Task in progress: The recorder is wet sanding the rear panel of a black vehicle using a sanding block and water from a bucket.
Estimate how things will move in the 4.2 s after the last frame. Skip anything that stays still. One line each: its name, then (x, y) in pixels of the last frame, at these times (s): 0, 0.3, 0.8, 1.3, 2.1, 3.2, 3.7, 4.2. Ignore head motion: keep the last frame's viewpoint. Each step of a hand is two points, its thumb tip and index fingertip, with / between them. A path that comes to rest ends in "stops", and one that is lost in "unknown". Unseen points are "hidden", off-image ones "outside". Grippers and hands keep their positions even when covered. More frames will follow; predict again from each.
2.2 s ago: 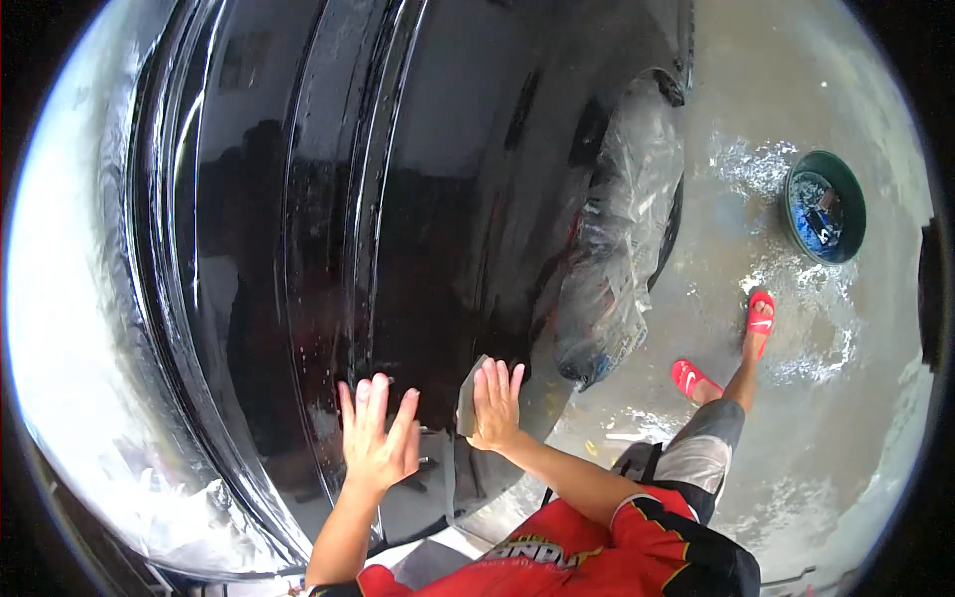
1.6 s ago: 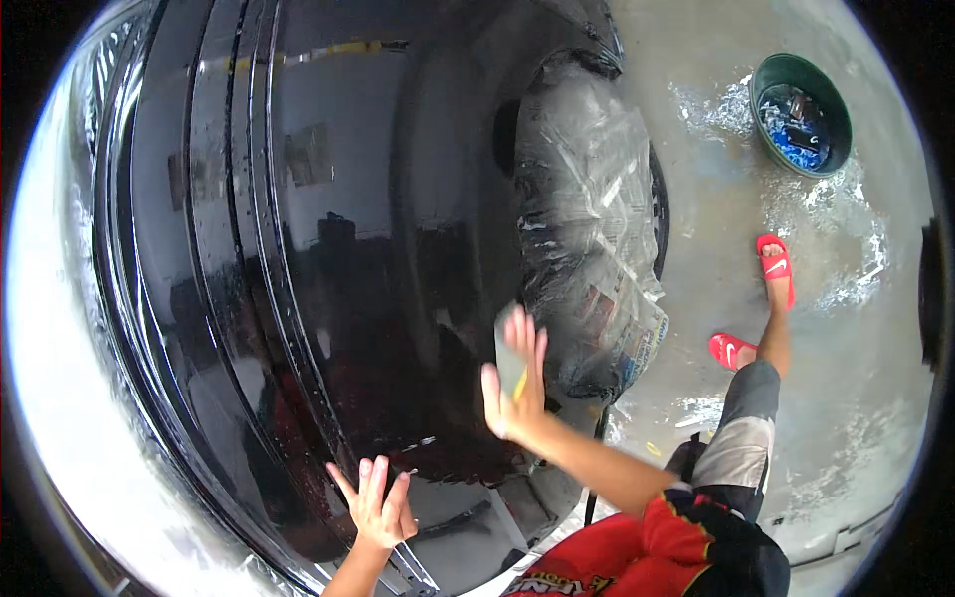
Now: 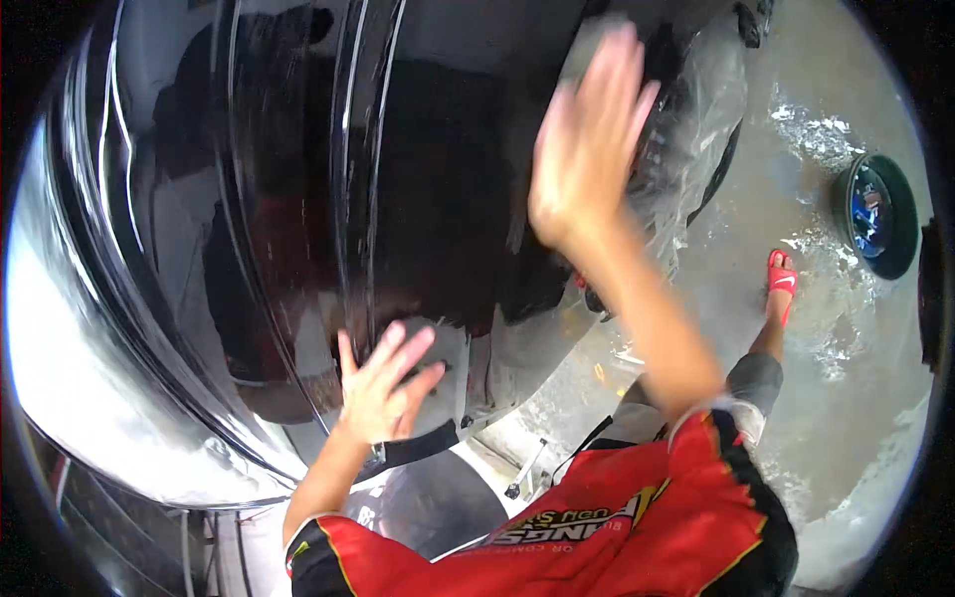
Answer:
grey sandpaper-wrapped yellow sanding block: (591, 57) (557, 173) (502, 216) (537, 219) (815, 330) (865, 244) (650, 82) (533, 252)
left hand: (417, 385)/(438, 368) (423, 354)/(451, 331) (419, 359)/(443, 324) (439, 337)/(452, 296) (616, 381)/(618, 376) (776, 266)/(781, 269) (674, 285)/(691, 266) (697, 298)/(708, 288)
right hand: (539, 116)/(591, 55) (511, 196)/(549, 137) (477, 265)/(516, 221) (509, 252)/(538, 213) (820, 328)/(816, 315) (872, 239)/(864, 235) (628, 106)/(599, 30) (533, 243)/(488, 278)

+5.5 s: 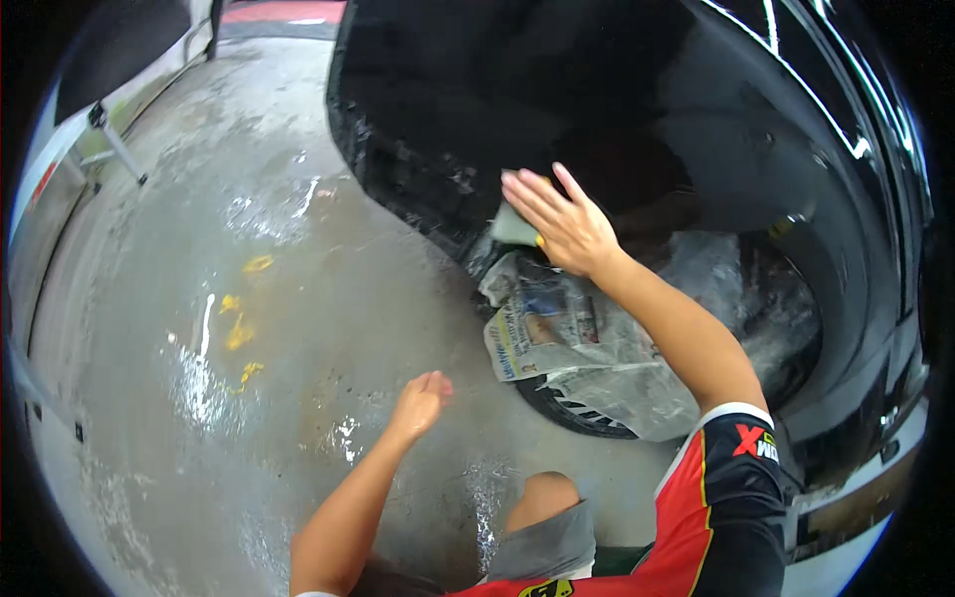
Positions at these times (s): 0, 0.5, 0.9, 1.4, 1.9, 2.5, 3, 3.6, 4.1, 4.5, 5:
grey sandpaper-wrapped yellow sanding block: (519, 218) (589, 221) (832, 287) (771, 234) (612, 257) (596, 169) (802, 163) (809, 194) (847, 326) (831, 388) (811, 354)
left hand: (438, 367)/(448, 383) (451, 362)/(465, 377) (404, 346)/(421, 357) (467, 342)/(486, 354) (446, 335)/(468, 347) (437, 335)/(458, 348) (402, 318)/(417, 330) (254, 265)/(267, 276) (371, 107)/(344, 99) (599, 79)/(569, 64) (484, 160)/(446, 158)
right hand: (541, 233)/(509, 186) (604, 244)/(605, 194) (821, 269)/(845, 274) (759, 245)/(789, 212) (635, 268)/(606, 225) (627, 185)/(615, 132) (786, 169)/(818, 147) (805, 219)/(826, 190) (839, 335)/(864, 317) (822, 385)/(843, 380) (797, 355)/(821, 358)

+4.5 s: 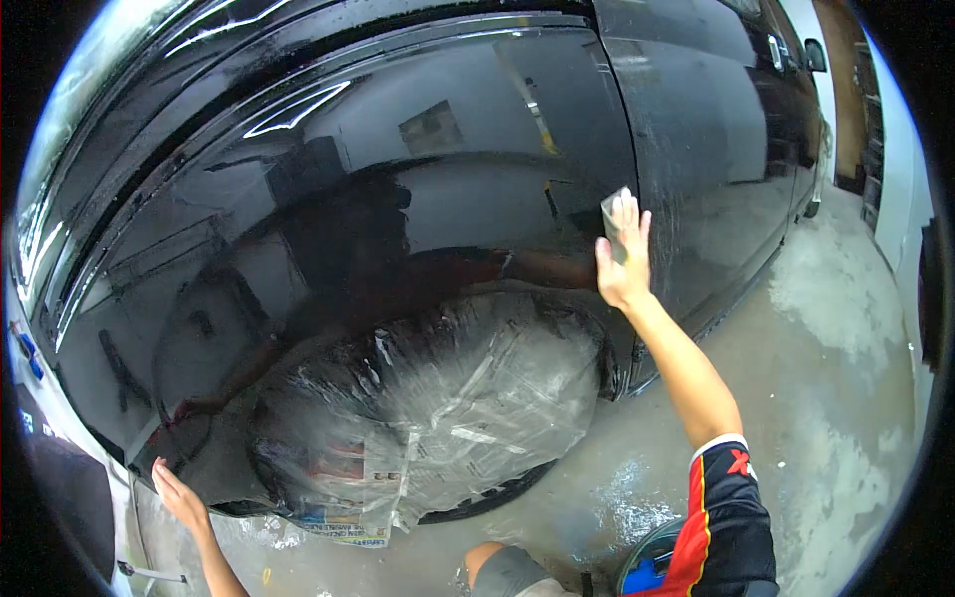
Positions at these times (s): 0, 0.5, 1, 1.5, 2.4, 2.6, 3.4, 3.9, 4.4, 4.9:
grey sandpaper-wrapped yellow sanding block: (615, 221) (535, 249) (596, 337) (555, 263) hidden hidden (684, 394) (204, 349) (312, 231) (200, 444)
left hand: (162, 465)/(161, 457) (205, 512)/(208, 513) outside/(227, 595) outside (335, 567)/(345, 568) (389, 550)/(390, 546) (389, 551)/(396, 549) (374, 574)/(378, 574) (374, 586)/(378, 585) (389, 589)/(391, 587)
right hand: (602, 236)/(614, 192) (522, 276)/(553, 230) (579, 331)/(604, 309) (558, 279)/(557, 236) (710, 532)/(714, 526) (706, 539)/(712, 530) (683, 384)/(667, 379) (206, 362)/(189, 324) (306, 237)/(295, 191) (216, 428)/(178, 420)

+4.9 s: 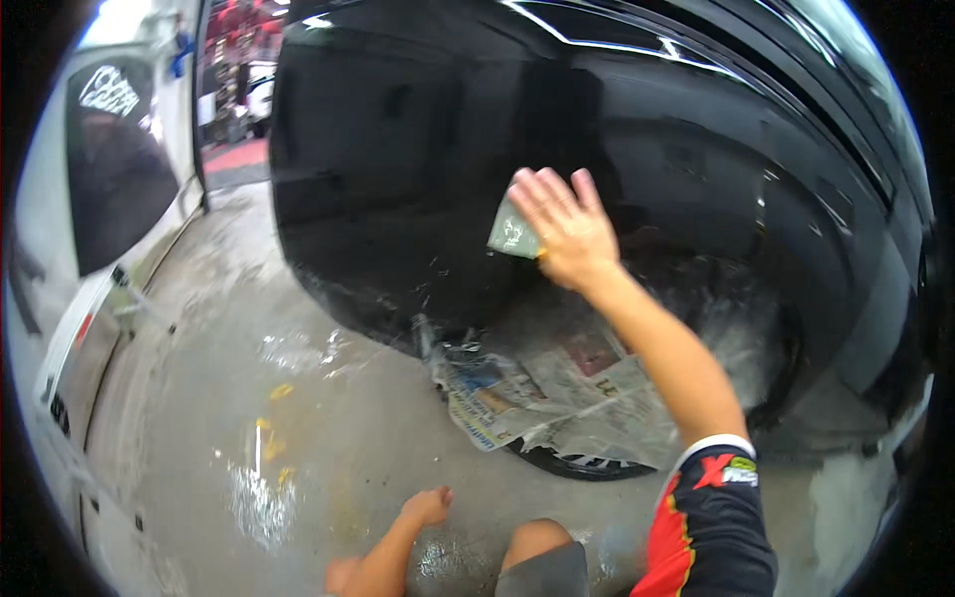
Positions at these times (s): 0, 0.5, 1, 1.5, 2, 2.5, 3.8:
grey sandpaper-wrapped yellow sanding block: (516, 225) (588, 186) (838, 264) (859, 303) (622, 206) (479, 244) (735, 195)
left hand: (452, 490)/(446, 488) (461, 496)/(456, 491) (514, 383)/(497, 386) (478, 393)/(466, 416) (561, 457)/(550, 468) (537, 471)/(527, 482) (513, 485)/(494, 499)
right hand: (553, 230)/(527, 184) (619, 193)/(617, 144) (822, 259)/(838, 252) (853, 290)/(863, 285) (647, 216)/(649, 161) (520, 240)/(506, 196) (759, 217)/(757, 168)

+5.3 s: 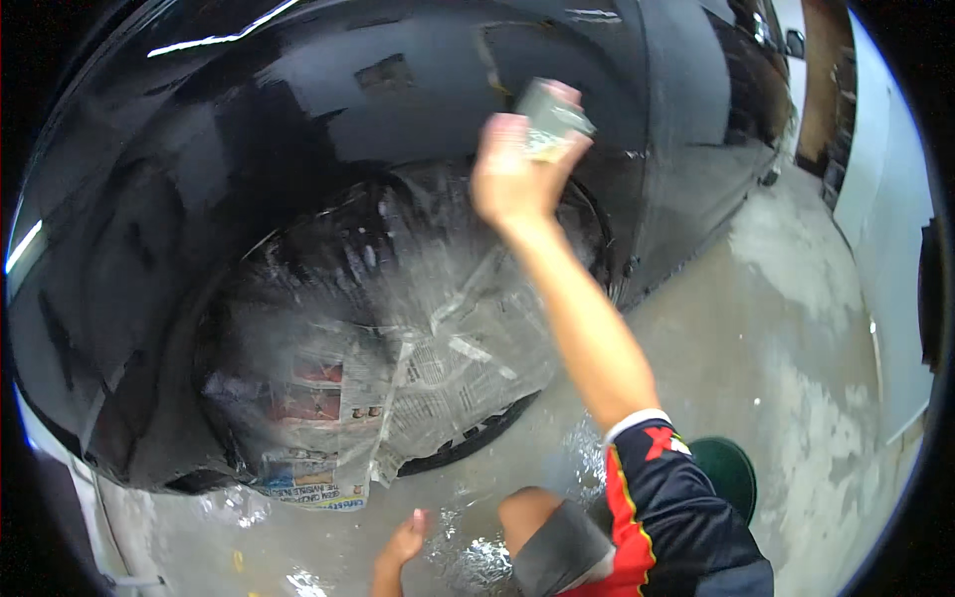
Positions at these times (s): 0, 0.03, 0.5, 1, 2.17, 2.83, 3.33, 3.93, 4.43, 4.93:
grey sandpaper-wrapped yellow sanding block: (551, 119) (487, 109) (625, 234) (640, 205) (684, 484) (700, 361) (651, 268) (668, 501) (722, 478) (652, 492)
small dark sandpaper piece: hidden hidden hidden hidden hidden hidden (524, 326) (534, 334) (698, 448) hidden
left hand: (421, 513)/(428, 518) (420, 510)/(429, 516) (408, 520)/(422, 525) (398, 534)/(411, 542) (417, 532)/(423, 539) (426, 509)/(431, 513) (417, 509)/(421, 506) (542, 327)/(529, 344) (694, 465)/(685, 463) (587, 467)/(591, 462)
right hand: (504, 110)/(550, 90) (454, 120)/(504, 81) (608, 225)/(632, 205) (622, 199)/(644, 173) (689, 495)/(689, 498) (708, 344)/(704, 341) (672, 267)/(653, 255) (661, 499)/(659, 500) (720, 474)/(712, 482) (646, 494)/(638, 490)

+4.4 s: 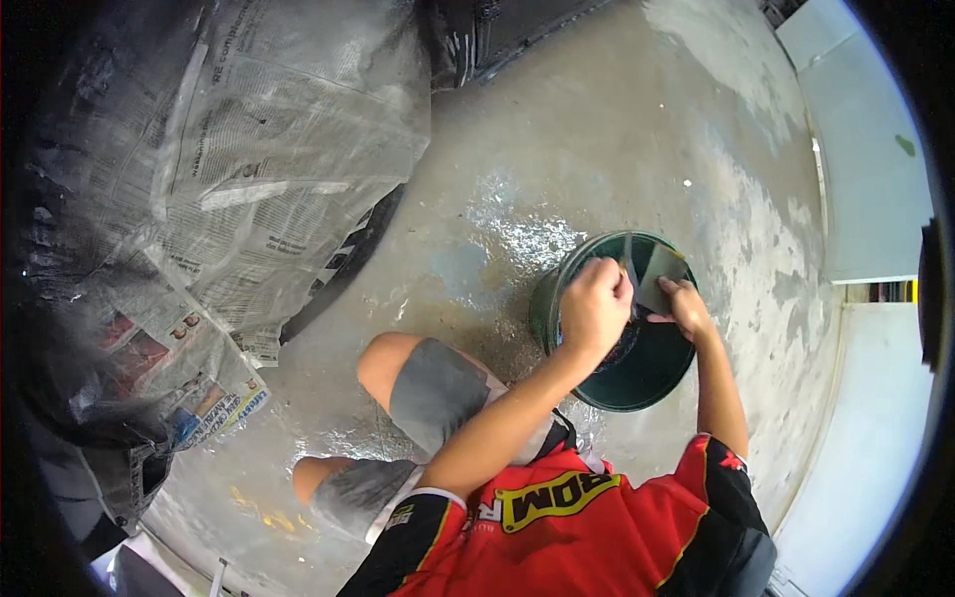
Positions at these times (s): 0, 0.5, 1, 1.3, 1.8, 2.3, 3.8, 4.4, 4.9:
grey sandpaper-wrapped yellow sanding block: (661, 279) (578, 281) (633, 257) hidden hidden hidden hidden hidden hidden
left hand: (624, 274)/(612, 271) (472, 291)/(478, 281) (381, 244)/(407, 236) (312, 168)/(348, 148) (283, 368)/(291, 357) (263, 383)/(270, 371) (262, 397)/(271, 386) (259, 399)/(266, 385) (262, 407)/(271, 393)
right hand: (659, 275)/(648, 281) (572, 283)/(561, 277) (639, 245)/(624, 235) unknown

